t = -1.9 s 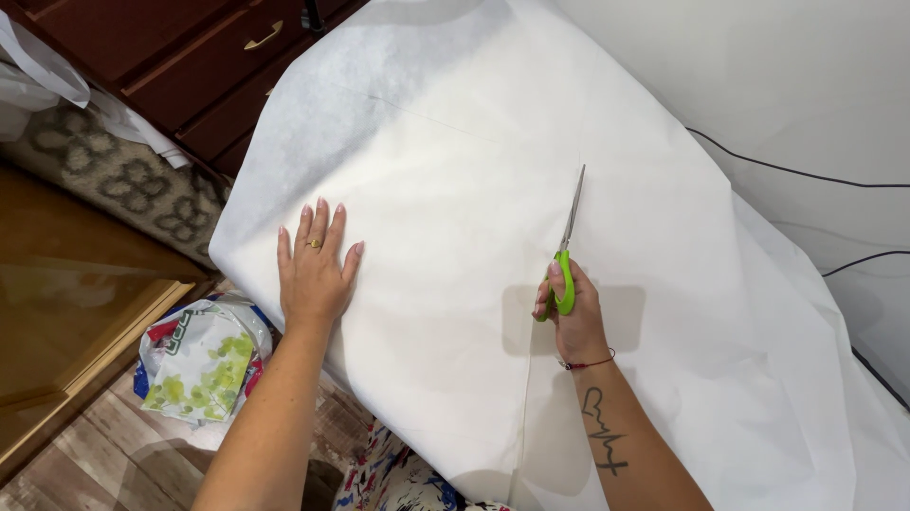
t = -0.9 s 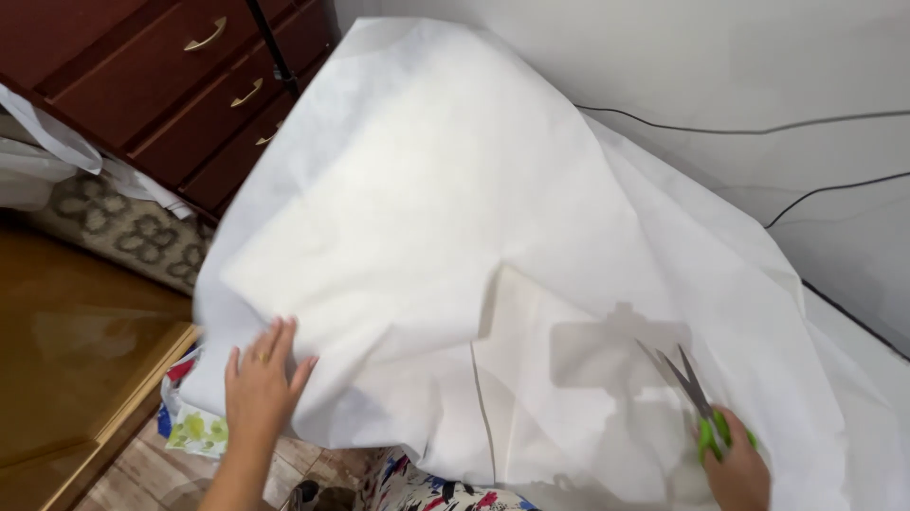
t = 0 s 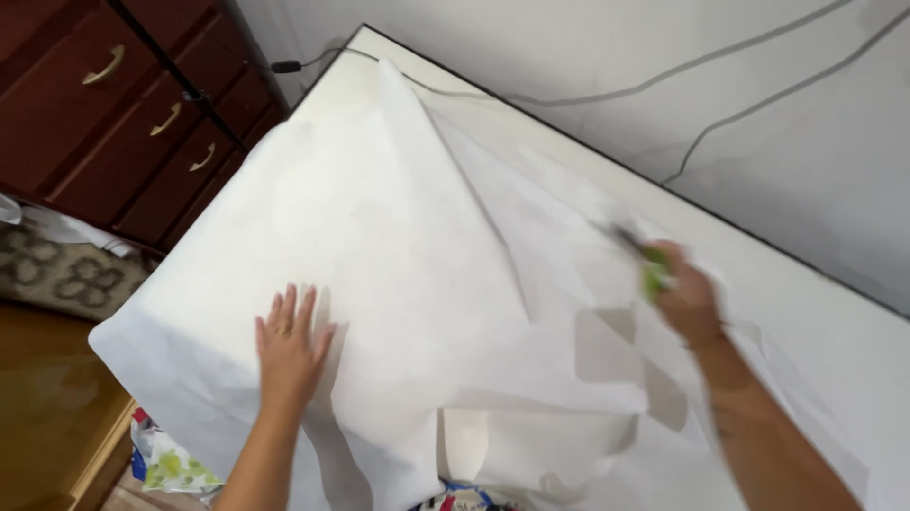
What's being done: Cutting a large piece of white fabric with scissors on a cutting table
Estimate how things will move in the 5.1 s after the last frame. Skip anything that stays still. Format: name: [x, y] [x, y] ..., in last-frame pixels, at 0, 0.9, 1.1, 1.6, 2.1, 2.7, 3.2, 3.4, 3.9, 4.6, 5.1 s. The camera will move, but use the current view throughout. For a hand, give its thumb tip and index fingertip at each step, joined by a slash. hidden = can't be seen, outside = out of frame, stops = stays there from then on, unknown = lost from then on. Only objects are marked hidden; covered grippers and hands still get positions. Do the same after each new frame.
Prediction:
green-handled scissors: [643, 255] [543, 333] [523, 352] [516, 433] [485, 470] [453, 431] [450, 421] [449, 420] [452, 417] [441, 392] [429, 378]
large white fabric sheet: [455, 312] [490, 270] [498, 278] [486, 306] [491, 315] [483, 310] [475, 306] [475, 302] [476, 299] [462, 285] [453, 277]
left hand: [331, 329]/[312, 294] [375, 295]/[357, 258] [422, 385]/[426, 355] [457, 470]/[444, 451] [441, 459]/[435, 458] [437, 467]/[434, 462] [376, 354]/[376, 346] [362, 322]/[342, 285] [354, 315]/[333, 280] [345, 310]/[325, 278] [339, 306]/[319, 274]
right hand: [651, 290]/[655, 253] [554, 350]/[555, 314] [530, 383]/[527, 339] [512, 469]/[508, 432] [489, 496]/[470, 482] [449, 459]/[443, 439] [444, 451]/[441, 428] [443, 449]/[439, 429] [442, 451]/[445, 420] [434, 422]/[431, 403] [418, 404]/[419, 400]

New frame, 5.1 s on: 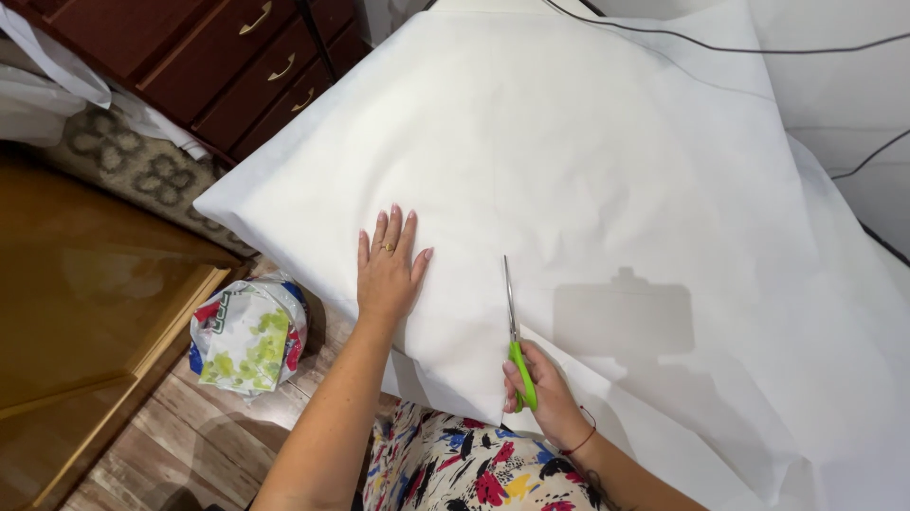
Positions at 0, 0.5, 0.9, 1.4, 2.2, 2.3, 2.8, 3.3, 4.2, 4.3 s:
green-handled scissors: [515, 341] [512, 330] [506, 310] [504, 314] [500, 274] [499, 273] [494, 278] [493, 244] [489, 204] [489, 201]
large white fabric sheet: [555, 241] [551, 238] [547, 237] [544, 232] [548, 229] [547, 227] [547, 235] [551, 225] [559, 206] [557, 207]
left hand: [429, 251]/[412, 213] [430, 252]/[412, 214] [430, 252]/[411, 215] [427, 252]/[407, 216] [416, 249]/[395, 211] [413, 249]/[391, 212] [397, 251]/[375, 215] [390, 247]/[374, 221] stops
right hand: [503, 364]/[500, 360] [502, 356]/[497, 346] [498, 328]/[492, 333] [494, 330]/[491, 331] [491, 289]/[490, 299] [491, 288]/[491, 301] [481, 293]/[483, 302] [486, 255]/[481, 262] [481, 216]/[483, 233] [481, 212]/[481, 229]

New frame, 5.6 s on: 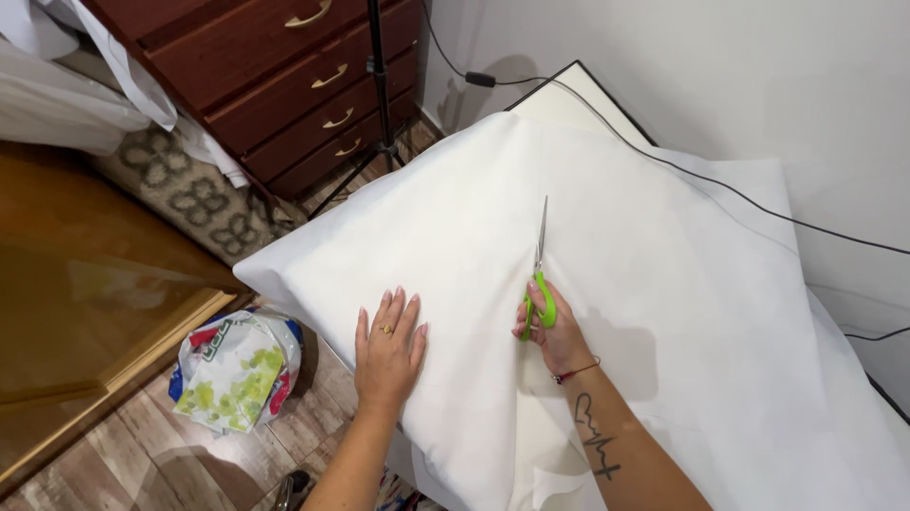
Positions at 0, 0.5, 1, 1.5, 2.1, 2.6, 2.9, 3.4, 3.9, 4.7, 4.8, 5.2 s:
green-handled scissors: [539, 273] [534, 273] [537, 271] [536, 264] [535, 235] [532, 236] [535, 217] [536, 211] [537, 195] [535, 183] [536, 174] [537, 169]
large white fabric sheet: [597, 305] [596, 308] [596, 305] [594, 305] [601, 297] [602, 297] [605, 296] [607, 292] [613, 286] [617, 281] [617, 279] [625, 282]
right hand: [530, 282]/[522, 290] [527, 282]/[520, 296] [527, 280]/[519, 290] [524, 274]/[518, 279] [525, 241]/[525, 263] [520, 246]/[517, 258] [525, 223]/[523, 238] [524, 217]/[523, 231] [527, 200]/[524, 215] [525, 183]/[524, 203] [526, 174]/[527, 196] [525, 169]/[526, 187]

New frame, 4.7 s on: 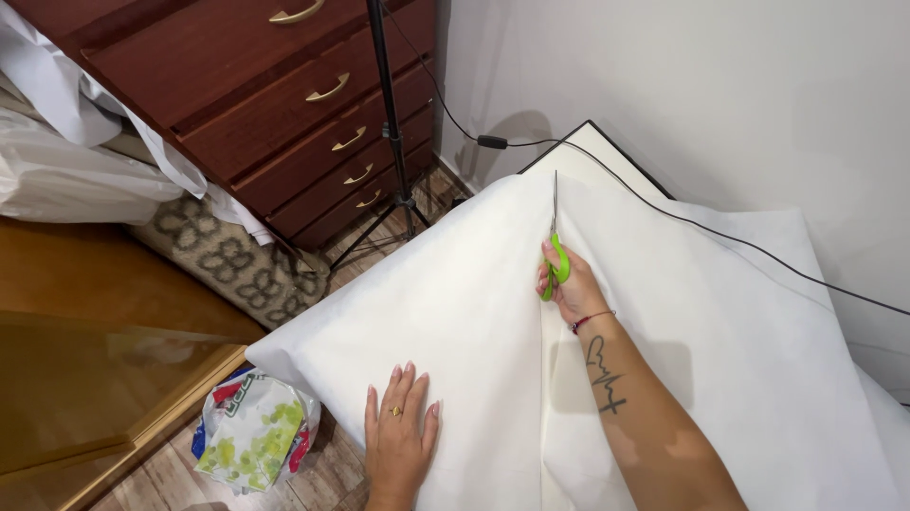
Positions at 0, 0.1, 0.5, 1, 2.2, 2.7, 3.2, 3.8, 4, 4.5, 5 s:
green-handled scissors: [555, 238] [555, 230] [556, 225] [577, 320] [539, 506] outside hidden hidden outside outside outside
large white fabric sheet: [647, 334] [647, 331] [656, 334] [691, 371] stops
smaller white fabric piece: hidden hidden hidden [438, 330] outside hidden hidden outside outside outside [275, 482]
left hand: [435, 405]/[425, 375] [435, 405]/[426, 375] [436, 405]/[426, 375] [437, 408]/[428, 381] outside unknown
right hand: [544, 239]/[544, 259] [545, 231]/[546, 252] [544, 225]/[545, 242] [576, 341]/[559, 332] outside/[519, 499] outside unknown

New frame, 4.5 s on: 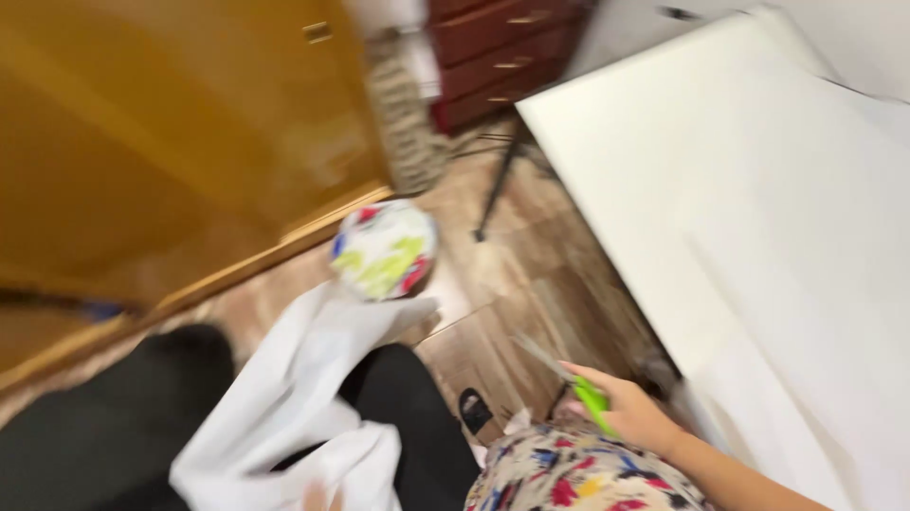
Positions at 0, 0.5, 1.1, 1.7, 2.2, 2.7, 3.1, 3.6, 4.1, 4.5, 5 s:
green-handled scissors: [576, 383] [765, 430] outside outside [743, 467] outside outside [871, 485] outside [869, 480] outside
large white fabric sheet: [789, 270] [789, 270] [767, 355] [748, 261] [741, 268] [765, 273] [779, 257] [805, 237] [814, 274] [824, 256] [804, 299]
smaller white fabric piece: [291, 412] [489, 360] stops
left hand: [352, 486]/[357, 451] [497, 409]/[484, 422] [612, 379]/[603, 375] outside [657, 254]/[691, 220] [802, 213]/[816, 178] [828, 191]/[840, 162] [688, 308]/[715, 268] [781, 204]/[829, 166] [758, 278]/[796, 251] [788, 249]/[817, 223]
right hand: [570, 408]/[561, 365] [734, 438]/[748, 408] outside outside [732, 499]/[767, 460] outside outside [859, 487]/[884, 490] outside [852, 483]/[890, 473] outside

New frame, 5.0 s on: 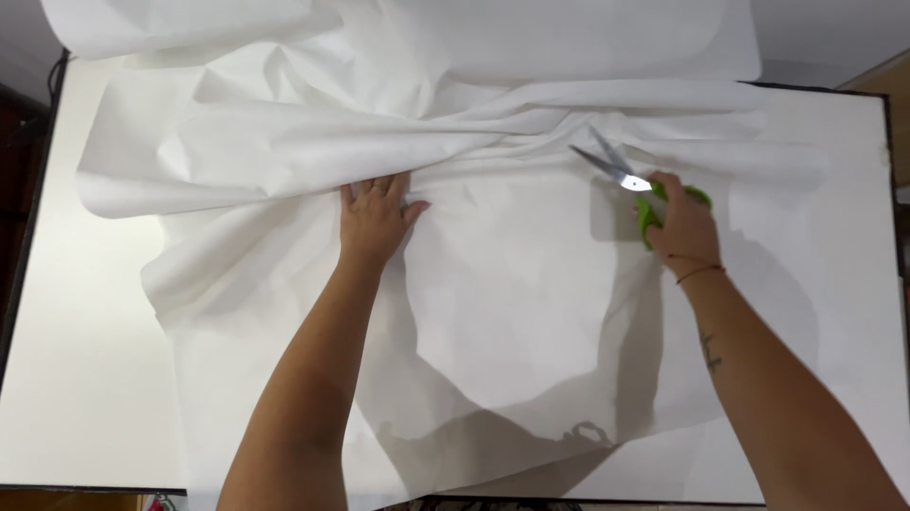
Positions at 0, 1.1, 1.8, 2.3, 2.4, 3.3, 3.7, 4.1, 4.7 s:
green-handled scissors: [643, 187] [681, 409] outside outside outside outside outside outside outside
large white fabric sheet: [476, 234] [523, 318] [529, 336] [520, 347] [522, 347] [515, 361] [512, 370] [507, 388] [505, 391]
left hand: [422, 202]/[410, 161] outside outside/[578, 501] outside outside outside outside outside outside
right hand: [641, 224]/[653, 182] [684, 462]/[679, 403] outside outside outside outside outside outside outside

